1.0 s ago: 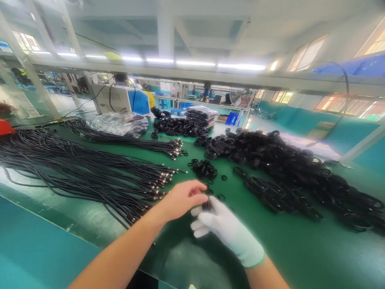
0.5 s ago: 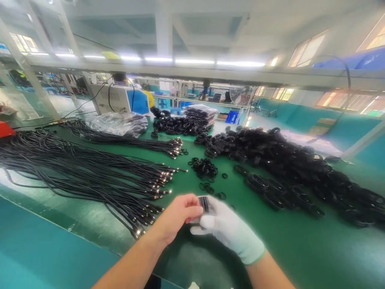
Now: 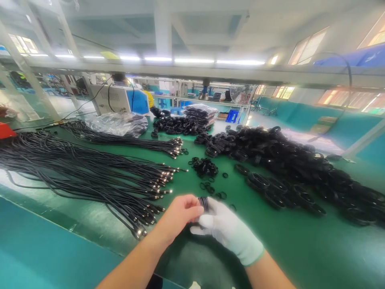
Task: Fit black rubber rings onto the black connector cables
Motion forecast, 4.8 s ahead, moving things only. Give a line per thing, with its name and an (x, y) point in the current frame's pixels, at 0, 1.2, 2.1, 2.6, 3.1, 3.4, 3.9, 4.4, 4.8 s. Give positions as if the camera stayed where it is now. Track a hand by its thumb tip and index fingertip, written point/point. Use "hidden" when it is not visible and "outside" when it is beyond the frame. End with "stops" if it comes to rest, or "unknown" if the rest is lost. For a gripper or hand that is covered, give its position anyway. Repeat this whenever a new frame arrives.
black connector cable: hidden hidden hidden (102, 187) (126, 168) (191, 215) (203, 197) (203, 255) (198, 219)
left hand: (201, 210)/(199, 212) (194, 191)/(196, 183) (185, 199)/(189, 196) (107, 185)/(108, 181) (118, 165)/(124, 164) (183, 201)/(188, 199) (193, 195)/(197, 200) (189, 255)/(190, 258) (193, 201)/(194, 203)

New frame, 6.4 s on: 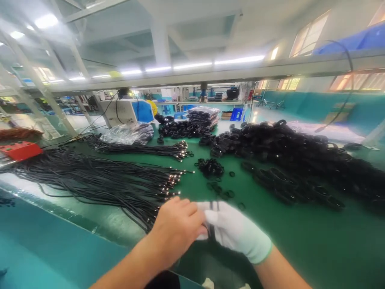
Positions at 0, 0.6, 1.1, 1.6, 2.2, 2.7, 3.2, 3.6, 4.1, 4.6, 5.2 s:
black connector cable: (212, 225) (221, 211) (203, 247) (215, 215) (203, 232) (200, 239) (202, 249) (200, 231) (199, 230) (201, 235) (203, 242)
left hand: (204, 226)/(198, 227) (186, 211)/(186, 217) (194, 226)/(193, 222) (183, 214)/(185, 221) (198, 228)/(191, 226) (191, 209)/(194, 214) (197, 222)/(194, 221) (193, 215)/(196, 214) (192, 230)/(195, 221) (193, 228)/(199, 226) (196, 231)/(209, 225)
right hand: (206, 213)/(195, 207) (224, 195)/(209, 186) (199, 239)/(184, 236) (214, 199)/(202, 190) (196, 218)/(188, 214) (193, 231)/(187, 230) (198, 234)/(187, 244) (194, 229)/(184, 239) (194, 245)/(185, 260) (197, 256)/(190, 271) (195, 264)/(191, 285)

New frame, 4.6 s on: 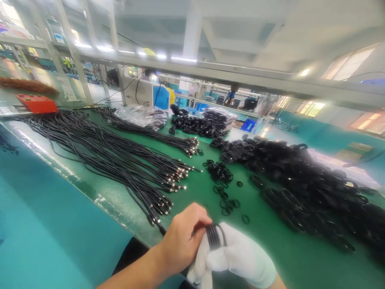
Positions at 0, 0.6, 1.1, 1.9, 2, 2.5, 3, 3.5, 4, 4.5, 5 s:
black connector cable: (214, 238) (217, 246) (226, 249) (218, 229) (218, 228) (215, 226) (214, 224) (212, 220) (264, 203) (240, 202) (248, 224)
black rubber ring: hidden hidden hidden hidden hidden hidden hidden hidden (224, 210) (226, 201) (227, 223)
left hand: (203, 227)/(210, 227) (208, 232)/(222, 230) (211, 227)/(224, 231) (209, 211)/(214, 210) (208, 209)/(212, 211) (207, 213)/(208, 208) (205, 211)/(209, 204) (200, 210)/(211, 210) (219, 209)/(221, 209) (223, 202)/(219, 206) (220, 208)/(215, 215)
right hand: (211, 259)/(200, 272) (213, 269)/(201, 288) (240, 230)/(211, 245) (217, 232)/(201, 220) (216, 229)/(201, 219) (208, 227)/(200, 225) (210, 223)/(202, 222) (201, 229)/(197, 220) (265, 193)/(257, 189) (228, 201)/(231, 193) (251, 246)/(233, 221)

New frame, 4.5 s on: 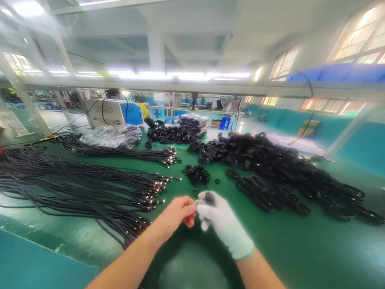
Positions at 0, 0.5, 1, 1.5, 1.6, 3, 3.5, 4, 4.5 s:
black connector cable: (209, 203) (209, 223) (200, 217) (196, 215) (203, 220) (195, 214) (189, 211) (194, 212) (263, 180)
black rubber ring: (197, 206) (191, 229) (188, 219) (190, 215) hidden hidden hidden hidden hidden
left hand: (195, 207)/(192, 213) (184, 217)/(183, 224) (184, 234)/(192, 210) (188, 224)/(189, 227) (185, 223)/(186, 235) (187, 209)/(195, 195) (180, 208)/(191, 200) (185, 196)/(188, 191) (178, 198)/(180, 199)
right hand: (196, 206)/(202, 196) (209, 245)/(198, 225) (189, 230)/(194, 199) (190, 228)/(188, 207) (194, 241)/(189, 215) (199, 200)/(182, 213) (187, 224)/(183, 204) (201, 207)/(186, 205) (257, 181)/(266, 170)

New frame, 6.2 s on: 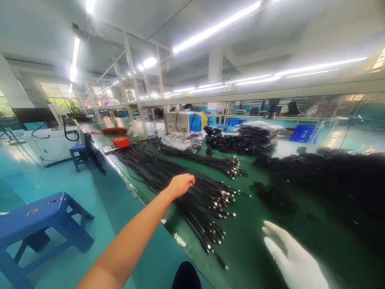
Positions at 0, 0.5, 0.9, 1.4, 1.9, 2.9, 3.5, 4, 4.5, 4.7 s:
black connector cable: hidden hidden (185, 186) (210, 176) (281, 254) outside (319, 273) (311, 288) (309, 268) (306, 263)
left hand: (194, 188)/(194, 184) (201, 191)/(201, 187) (187, 186)/(187, 182) (205, 174)/(211, 174) (277, 243)/(277, 249) outside (267, 219)/(262, 227) (305, 263)/(284, 247) (251, 242)/(251, 251) (261, 264)/(261, 272)
right hand: (266, 236)/(265, 224) (265, 236)/(264, 224) (266, 235)/(265, 224) (289, 225)/(274, 218) (281, 262)/(264, 273) (340, 228)/(314, 217) (339, 249)/(309, 242) (311, 276)/(271, 260) (334, 253)/(290, 227) (316, 236)/(285, 219)

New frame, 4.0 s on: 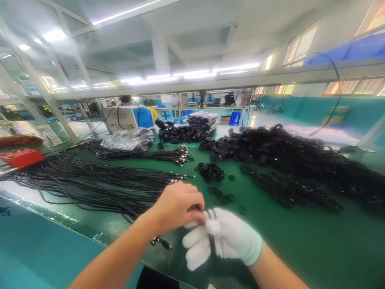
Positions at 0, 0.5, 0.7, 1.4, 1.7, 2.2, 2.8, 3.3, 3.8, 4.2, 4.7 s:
black connector cable: (211, 235) (218, 219) (217, 217) (210, 236) (216, 214) (203, 254) (221, 205) (205, 226) (204, 236) (206, 243) (204, 228)
left hand: (210, 219)/(200, 213) (187, 219)/(189, 226) (193, 233)/(195, 239) (196, 205)/(199, 212) (191, 223)/(190, 230) (196, 230)/(193, 226) (199, 217)/(199, 224) (202, 223)/(193, 218) (195, 209)/(196, 215) (200, 218)/(199, 217) (195, 214)/(200, 214)
right hand: (209, 227)/(189, 229) (220, 203)/(202, 196) (214, 195)/(202, 190) (209, 224)/(189, 215) (217, 196)/(204, 188) (197, 239)/(185, 243) (222, 187)/(214, 180) (199, 213)/(194, 214) (198, 225)/(190, 228) (205, 229)/(194, 233) (200, 227)/(190, 240)

